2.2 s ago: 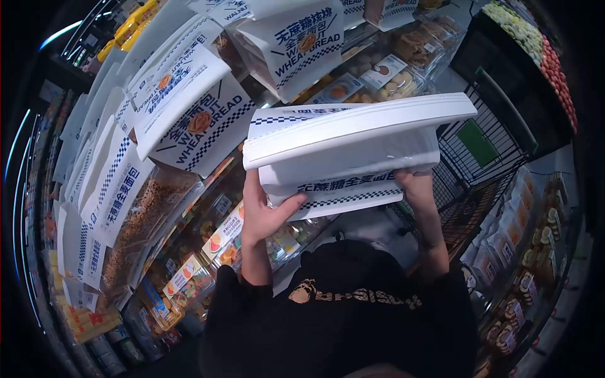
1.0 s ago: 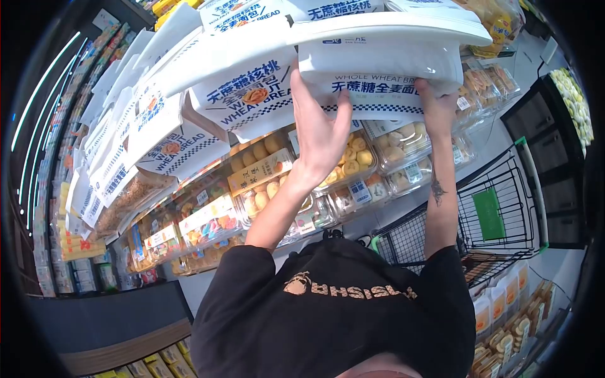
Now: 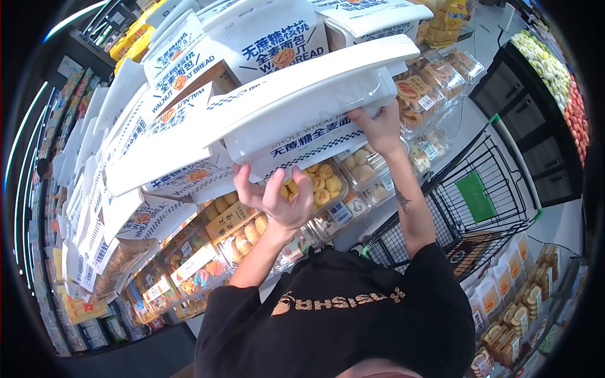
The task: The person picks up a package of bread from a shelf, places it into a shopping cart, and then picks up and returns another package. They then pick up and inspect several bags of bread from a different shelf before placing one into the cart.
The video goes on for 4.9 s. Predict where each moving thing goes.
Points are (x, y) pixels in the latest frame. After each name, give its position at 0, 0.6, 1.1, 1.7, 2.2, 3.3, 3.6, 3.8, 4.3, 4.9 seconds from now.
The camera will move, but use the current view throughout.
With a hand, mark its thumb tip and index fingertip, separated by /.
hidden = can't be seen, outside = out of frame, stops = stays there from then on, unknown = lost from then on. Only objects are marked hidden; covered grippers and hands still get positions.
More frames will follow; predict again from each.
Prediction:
white whole wheat bread bag: (310, 115) (305, 106) (307, 114) (327, 105) (347, 100) (369, 103) (374, 86) (371, 87) (361, 101) (376, 118)
white walnut wheat bread bag: (175, 161) (175, 161) (175, 161) (183, 158) (186, 147) (202, 148) stops
left hand: (289, 171)/(279, 170) (297, 178)/(303, 164) (297, 190)/(298, 173) (258, 186)/(238, 161) (239, 188)/(202, 174) (207, 225)/(186, 210) (150, 264)/(127, 269) (170, 245)/(141, 242) (246, 222)/(203, 197) (288, 176)/(263, 150)
right hand: (343, 113)/(353, 84) (343, 106)/(354, 79) (335, 120)/(343, 98) (340, 120)/(354, 101) (357, 124)/(374, 107) (377, 116)/(389, 110) (384, 112)/(394, 106) (373, 115)/(396, 112) (357, 134)/(383, 96) (376, 151)/(392, 134)

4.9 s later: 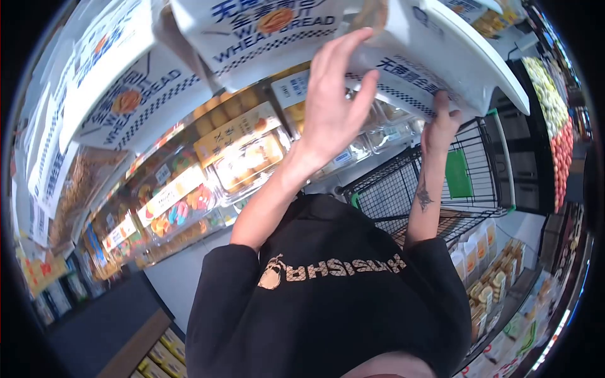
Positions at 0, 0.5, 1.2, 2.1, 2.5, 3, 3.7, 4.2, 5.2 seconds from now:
white whole wheat bread bag: (440, 61) (445, 71) (436, 40) (400, 121) (388, 122) (444, 135) (230, 257) (173, 214) (222, 206)
white walnut wheat bread bag: (265, 26) (265, 26) (265, 26) (265, 26) (265, 26) (265, 26) (265, 26) (265, 26) (309, 5)
left hand: (374, 75)/(363, 34) (397, 51)/(392, 16) (396, 47)/outside (362, 122)/(340, 92) (369, 121)/(349, 87) (383, 129)/(383, 87) (210, 271)/(192, 223) (156, 262)/(161, 223) (177, 236)/(196, 197)
right hand: (437, 89)/(445, 81) (430, 110)/(452, 98) (436, 65)/(450, 55) (434, 128)/(453, 119) (428, 152)/(447, 160) (430, 224)/(443, 202) (307, 273)/(306, 201) (196, 228)/(180, 178) (261, 50)/(304, 9)

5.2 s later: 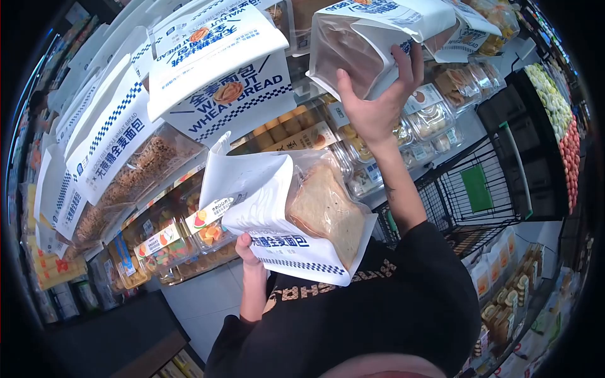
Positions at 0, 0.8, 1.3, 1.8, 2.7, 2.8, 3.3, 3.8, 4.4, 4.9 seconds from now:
white whole wheat bread bag: (288, 210) (385, 181) (414, 169) (454, 172) (443, 138) (430, 143) (426, 132) (420, 119) (405, 142) (359, 135)
white walnut wheat bread bag: (373, 43) (360, 60) (382, 56) (426, 69) (437, 51) (439, 56) (433, 42) (424, 34) (392, 43) (345, 51)
left hand: (242, 236)/(259, 203) (320, 194)/(315, 156) (384, 176)/(351, 119) (416, 174)/(407, 129) (423, 134)/(377, 69) (410, 136)/(363, 82) (402, 132)/(360, 85) (401, 123)/(371, 82) (366, 147)/(351, 112) (318, 169)/(307, 141)
right hand: (350, 73)/(394, 50) (433, 67)/(439, 47) (401, 89)/(406, 64) (432, 89)/(445, 74) (428, 66)/(456, 57) (429, 68)/(458, 57) (423, 56)/(443, 46) (416, 57)/(437, 48) (388, 71)/(404, 51) (372, 64)/(384, 43)

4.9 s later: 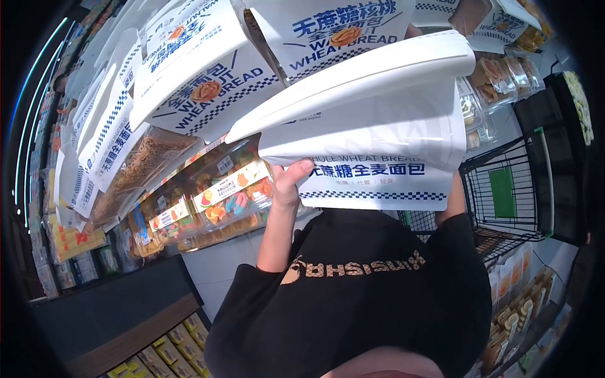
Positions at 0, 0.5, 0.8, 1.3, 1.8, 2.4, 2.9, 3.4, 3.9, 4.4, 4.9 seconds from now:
white whole wheat bread bag: (364, 128) (433, 203) (468, 236) (450, 218) (441, 217) (487, 210) stops
white walnut wheat bread bag: (336, 33) (336, 33) (336, 33) (336, 33) (336, 33) (336, 33) (341, 27) (370, 28) (398, 39) (457, 92) (388, 61)
left hand: (307, 167)/(302, 133) (388, 215)/(373, 161) (457, 240)/(464, 198) (439, 223)/(441, 204) (421, 220)/(420, 202) (426, 227)/(434, 213) (285, 150)/(240, 121) (368, 131)/(330, 79) (366, 105)/(297, 53) (422, 164)/(452, 135) (398, 121)/(313, 47)
right hand: (378, 47)/(394, 23) (468, 239)/(461, 219) (482, 252)/(472, 243) (456, 224)/(450, 221) (452, 226)/(447, 223) (491, 195)/(495, 190) (373, 47)/(395, 23) (411, 34)/(413, 25) (369, 129)/(419, 82) (461, 129)/(462, 109) (454, 65)/(426, 52)

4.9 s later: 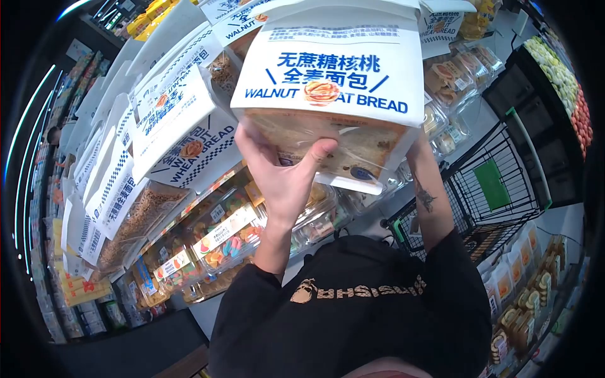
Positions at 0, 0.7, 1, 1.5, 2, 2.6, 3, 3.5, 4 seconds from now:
white walnut wheat bread bag: (326, 99) (283, 65) (276, 58) (282, 59) (280, 60) stops
white walnut wheat bread bag: (442, 24) (442, 24) (442, 24) (442, 24) (442, 24) (436, 22) (432, 26) (451, 31) (445, 37)
left hand: (339, 147)/(264, 104) (299, 105)/(252, 89) (298, 92)/(251, 80) (296, 92)/(257, 80) (296, 98)/(253, 85) (440, 62)/(411, 25) (436, 61)/(407, 28) (461, 93)/(441, 50) (453, 74)/(431, 36)
right hand: (386, 83)/(365, 79) (340, 91)/(348, 71) (332, 81)/(341, 62) (330, 81)/(339, 64) (340, 79)/(349, 58) (442, 43)/(457, 36) (437, 41)/(450, 37) (455, 49)/(456, 49) (456, 45)/(462, 45)

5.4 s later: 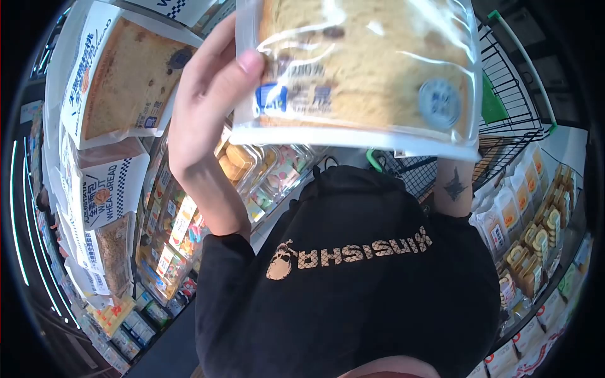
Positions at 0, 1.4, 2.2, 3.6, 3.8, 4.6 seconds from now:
white walnut wheat bread bag: (357, 71) outside hidden outside stops

